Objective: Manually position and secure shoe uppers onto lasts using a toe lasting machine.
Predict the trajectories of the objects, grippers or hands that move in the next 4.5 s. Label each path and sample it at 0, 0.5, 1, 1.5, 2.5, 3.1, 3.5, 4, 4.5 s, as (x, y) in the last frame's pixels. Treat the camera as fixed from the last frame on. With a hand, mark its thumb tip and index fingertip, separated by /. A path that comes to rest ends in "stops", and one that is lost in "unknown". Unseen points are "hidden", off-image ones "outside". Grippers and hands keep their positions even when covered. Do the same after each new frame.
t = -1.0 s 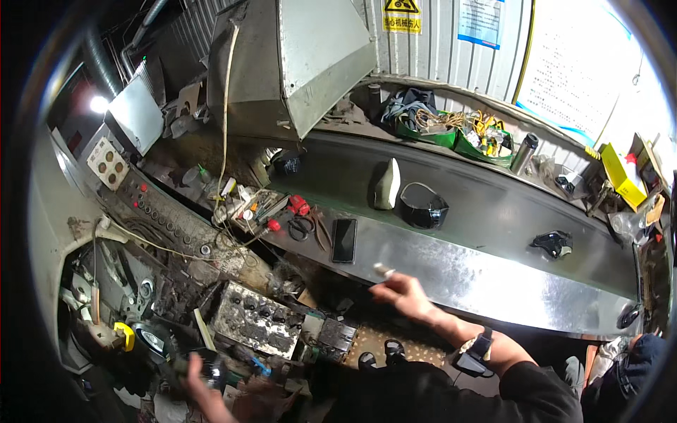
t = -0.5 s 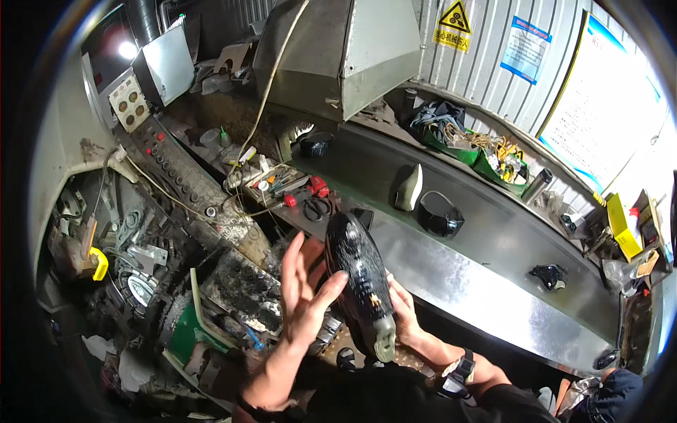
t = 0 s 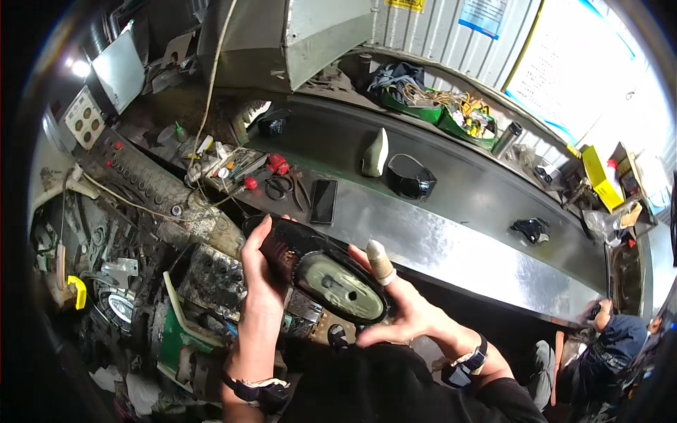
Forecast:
black shoe on green last: (317, 273) (305, 284) (286, 290) (332, 269) (510, 188) stops
black shoe upper: (410, 179) (410, 179) (410, 179) (410, 179) (410, 179) (443, 238) (441, 267) (468, 238) (453, 224)
green shoe last with white insole: (376, 153) (376, 153) (376, 153) (376, 153) (376, 153) (376, 153) (392, 163) (420, 216) (412, 206)
left hand: (265, 218)/(283, 219) (247, 233)/(267, 227) (223, 251)/(226, 218) (288, 247)/(292, 234) (318, 285)/(310, 278) (378, 215)/(375, 205) (393, 190)/(378, 163) (414, 254)/(423, 254) (451, 223)/(441, 220)
right hand: (370, 341)/(373, 243) (335, 332)/(358, 258) (330, 350)/(352, 275) (371, 288)/(378, 257) (433, 198)/(453, 211) (461, 257)/(461, 256) (467, 302)/(455, 291) (485, 275)/(471, 263) (483, 258)/(476, 250)

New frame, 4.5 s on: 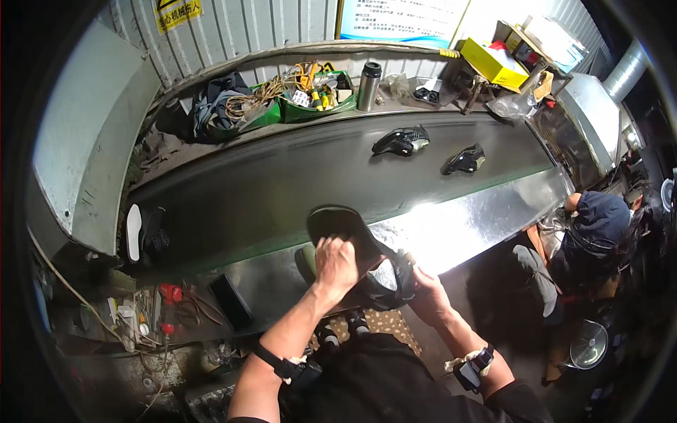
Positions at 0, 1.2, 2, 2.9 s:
black shoe upper: (362, 252) (341, 289) (279, 368) outside
green shoe last with white insole: (308, 261) (364, 306) (325, 386) outside
left hand: (360, 248)/(348, 252) (330, 259)/(312, 260) (226, 361)/(223, 367) outside
right hand: (418, 268)/(404, 260) (371, 324)/(372, 290) (282, 365)/(276, 352) outside

